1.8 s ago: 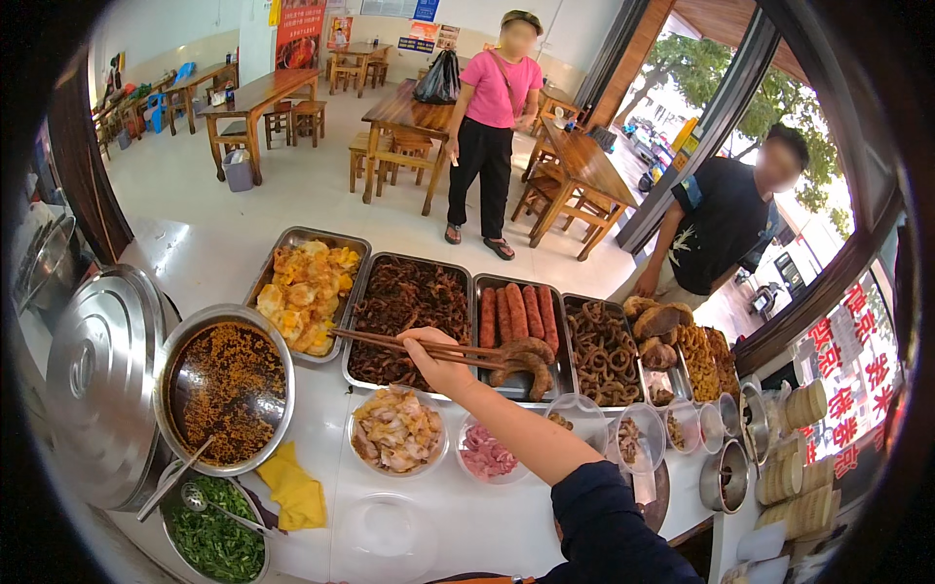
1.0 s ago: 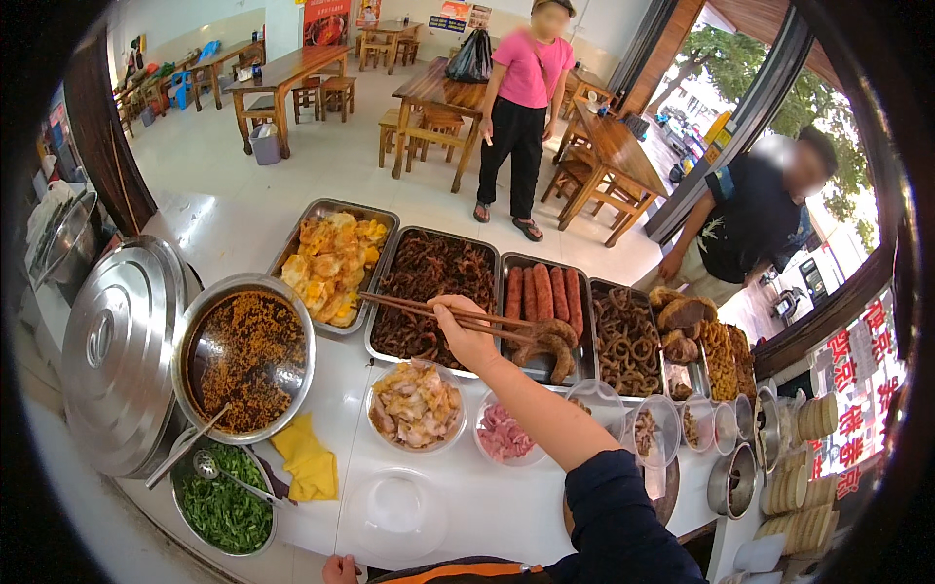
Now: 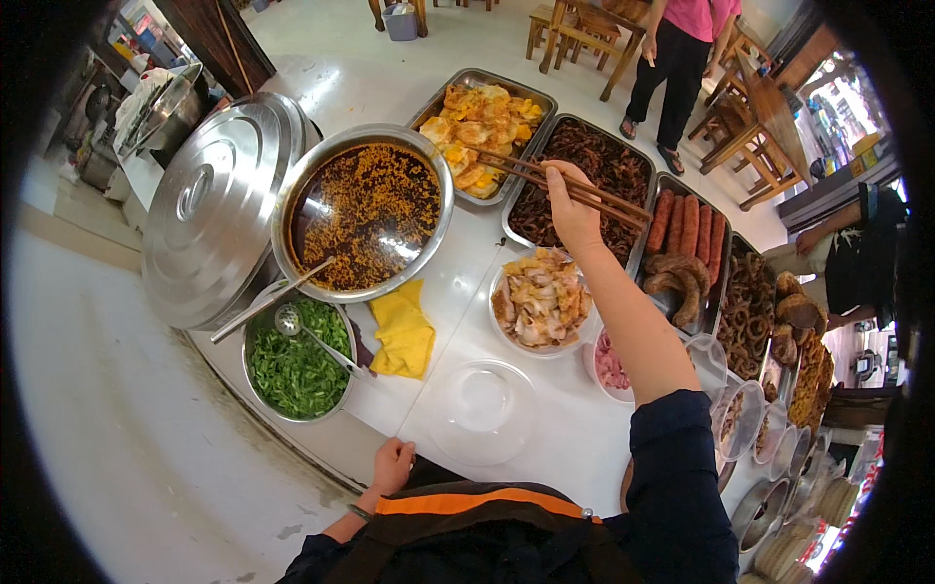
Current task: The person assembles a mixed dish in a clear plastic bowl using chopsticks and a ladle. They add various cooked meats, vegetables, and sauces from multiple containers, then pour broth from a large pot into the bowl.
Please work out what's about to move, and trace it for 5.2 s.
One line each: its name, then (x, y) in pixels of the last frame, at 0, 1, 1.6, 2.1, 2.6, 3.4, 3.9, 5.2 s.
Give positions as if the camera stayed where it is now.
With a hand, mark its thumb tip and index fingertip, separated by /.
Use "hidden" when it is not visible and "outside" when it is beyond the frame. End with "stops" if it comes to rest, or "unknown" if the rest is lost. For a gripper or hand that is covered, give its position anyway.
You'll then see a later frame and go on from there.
pair of long wooden chopsticks: (564, 184) (596, 203) (571, 202) (595, 217) (675, 240) (601, 499) (691, 528) (663, 482)
fried egg: hidden hidden hidden (489, 158) (516, 188) (472, 393) stops
left hand: (412, 444)/(407, 456) (411, 446)/(406, 457) (411, 447)/(406, 458) (413, 447)/(406, 458) (414, 445)/(408, 455) (413, 447)/(407, 451) (435, 473)/(432, 474) (648, 449)/(636, 447)
right hand: (548, 171)/(542, 170) (582, 188)/(574, 187) (545, 189)/(544, 185) (574, 204)/(574, 200) (752, 268)/(743, 255) (630, 518)/(622, 505) (677, 577)/(691, 555) (642, 561)/(644, 552)

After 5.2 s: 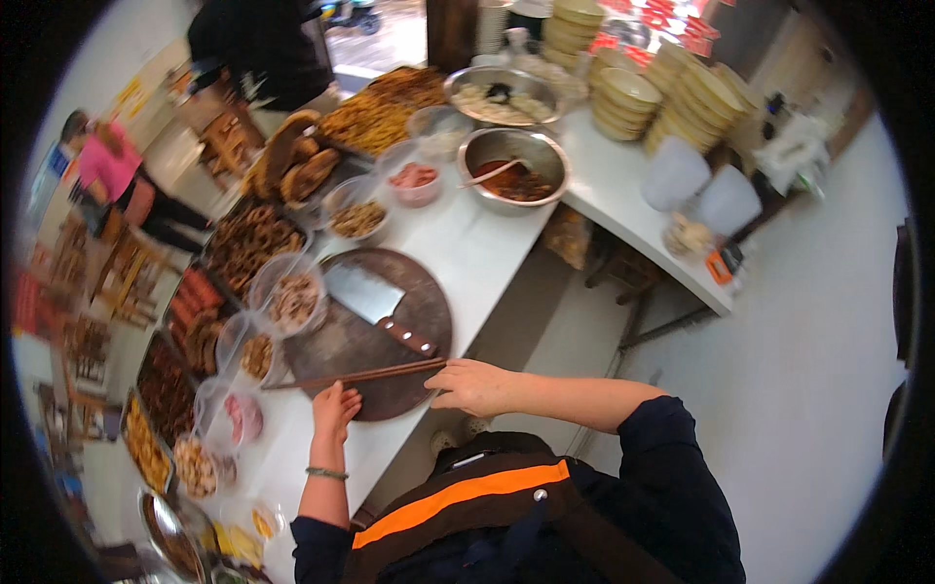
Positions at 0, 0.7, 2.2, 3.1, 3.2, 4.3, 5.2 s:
pair of long wooden chopsticks: (358, 375) (361, 374) (337, 372) (284, 460) (282, 463) (331, 336) (350, 352)
left hand: (337, 381)/(345, 386) (360, 371)/(346, 366) (420, 514)/(419, 512) (248, 467)/(253, 459) (248, 468)/(254, 458) (229, 541)/(229, 540) (172, 349)/(157, 339)
right hand: (456, 401)/(439, 402) (694, 243)/(694, 227) (364, 365)/(363, 359) (317, 444)/(288, 433) (312, 446)/(292, 442) (317, 332)/(324, 333) (341, 335)/(353, 343)

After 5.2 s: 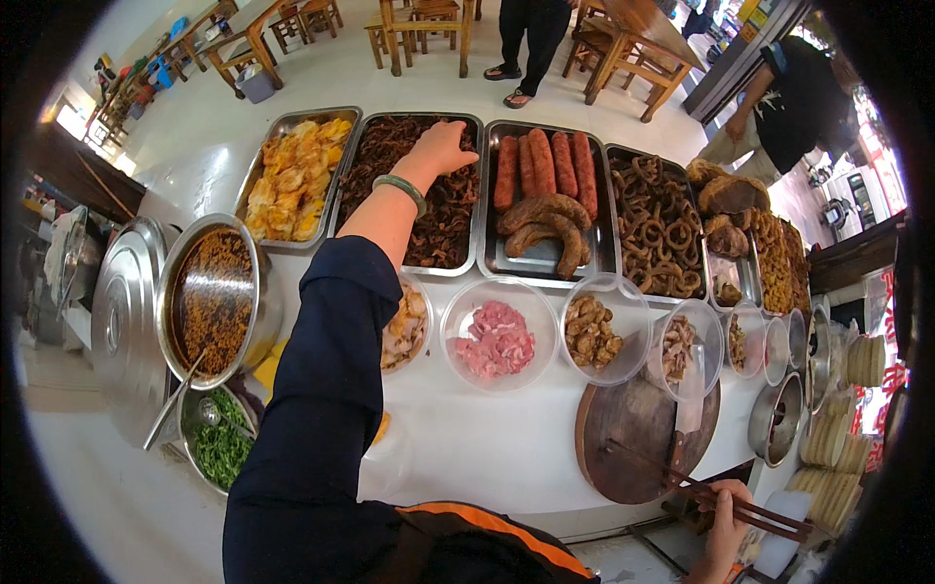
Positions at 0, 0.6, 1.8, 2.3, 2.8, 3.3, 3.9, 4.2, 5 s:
pair of long wooden chopsticks: (711, 493) (709, 502) (709, 500) (710, 475) (715, 474) (715, 487) (735, 491) (729, 494) (696, 528)
handful of dark shredded meat: hidden (458, 155) (446, 138) (356, 338) (385, 451) stops
left hand: (474, 159)/(463, 123) (461, 171)/(458, 147) (440, 142)/(451, 125) (344, 359)/(365, 336) (350, 411)/(375, 402) (431, 171)/(438, 142) (389, 330)/(386, 322) (334, 424)/(334, 419) (314, 472)/(312, 464)
right hand: (728, 486)/(717, 490) (716, 496)/(707, 499) (729, 492)/(719, 492) (741, 471)/(732, 468) (738, 469)/(729, 464) (729, 484)/(721, 482) (720, 486)/(715, 483) (713, 492)/(710, 486) (683, 522)/(682, 515)

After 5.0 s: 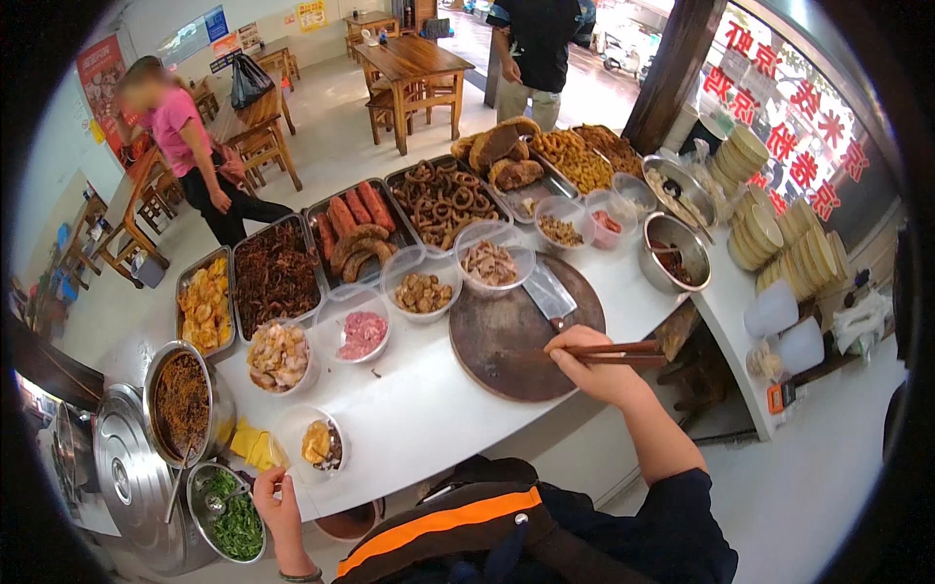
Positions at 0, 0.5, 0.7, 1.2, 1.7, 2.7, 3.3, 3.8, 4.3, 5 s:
pair of long wooden chopsticks: (581, 353) (588, 387) (631, 374) (683, 327) (681, 322) (681, 294) (595, 311) (550, 328) (559, 331) (574, 322)
left hand: (286, 481)/(282, 475) (291, 485)/(258, 472) (293, 479)/(266, 477) (296, 482)/(280, 489) (426, 380)/(426, 376) (543, 368)/(542, 366) (388, 452)/(386, 452) (172, 536)/(164, 533) unknown
right hand: (558, 355)/(555, 352) (569, 385)/(564, 378) (613, 375)/(607, 369) (683, 324)/(674, 324) (682, 316)/(675, 317) (684, 288)/(679, 289) (608, 298)/(599, 294) (558, 310)/(557, 302) (571, 313)/(566, 307) (581, 314)/(573, 308)

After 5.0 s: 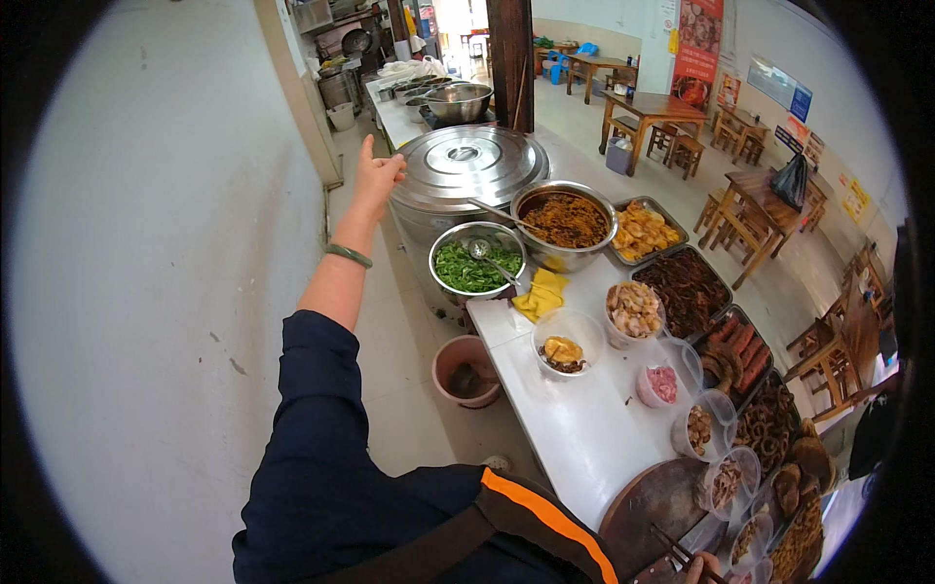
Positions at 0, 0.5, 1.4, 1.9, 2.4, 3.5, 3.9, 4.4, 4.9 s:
pair of long wooden chopsticks: (690, 558) (688, 561) (684, 562) (680, 563) (680, 561) outside outside (709, 492) (679, 387)
clear plastic bowl: (567, 343) (567, 343) (567, 343) (567, 343) (567, 343) (567, 343) (567, 343) (561, 350) (557, 361)
left hand: (401, 156)/(369, 140) (383, 134)/(345, 117) (373, 127)/(358, 107) (372, 130)/(352, 113) (366, 139)/(339, 111) (556, 345)/(563, 337) (559, 380)/(563, 375) (532, 328)/(527, 317) (527, 344)/(524, 339)
right hand: (699, 560)/(701, 554) (694, 564)/(698, 557) (690, 568)/(694, 560) (686, 570)/(690, 563) (686, 571)/(690, 564) outside/(688, 581) outside (725, 518)/(723, 509) (684, 388)/(683, 383)

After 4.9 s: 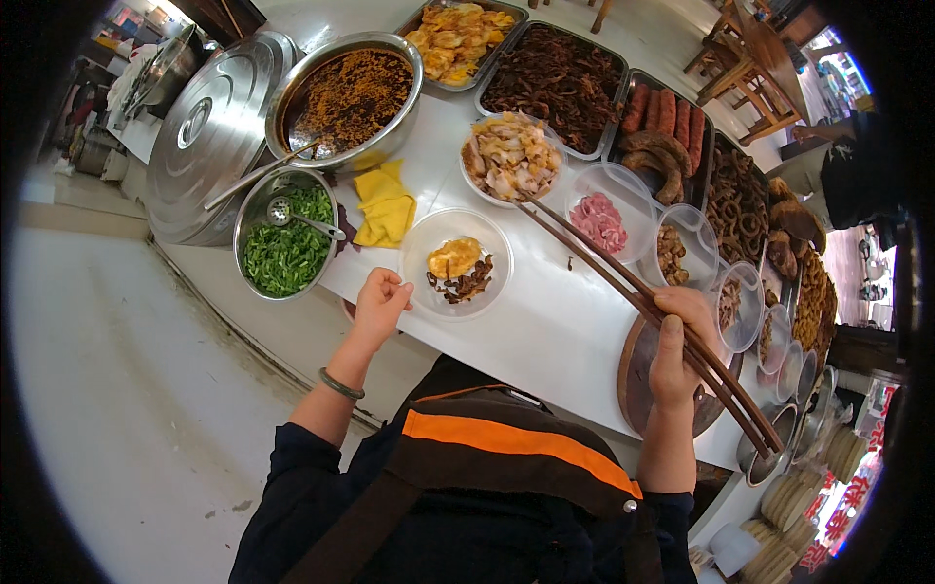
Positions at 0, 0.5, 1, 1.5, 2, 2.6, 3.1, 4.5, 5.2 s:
pair of long wooden chopsticks: (657, 314) (611, 264) (635, 229) (635, 288) (609, 245) (624, 222) (618, 235) (583, 242) (620, 277)
clear plastic bowl: (456, 263) (458, 264) (459, 267) (459, 269) (460, 270) (457, 276) (456, 275) (432, 305) (440, 261)
fried egg: (454, 257) (454, 257) (454, 257) (454, 257) (454, 257) (454, 257) (454, 257) (428, 286) (432, 243)
handful of dark shredded meat: (466, 285) (466, 285) (466, 285) (466, 285) (466, 285) (466, 285) (466, 285) (438, 311) (437, 271)
slice of cooked pork: hidden hidden hidden hidden hidden hidden (479, 160) (439, 191) (459, 224)
left hand: (408, 287)/(401, 282) (410, 289)/(403, 287) (411, 288)/(404, 287) (411, 288)/(403, 287) (412, 289)/(404, 289) (409, 291)/(402, 294) (408, 291)/(400, 293) (384, 313)/(376, 316) (396, 282)/(386, 287)
right hand: (666, 315)/(660, 301) (608, 260)/(604, 251) (636, 217)/(629, 206) (634, 297)/(633, 282) (617, 242)/(609, 233) (667, 224)/(657, 220) (629, 228)/(621, 223) (584, 235)/(577, 232) (628, 275)/(618, 274)

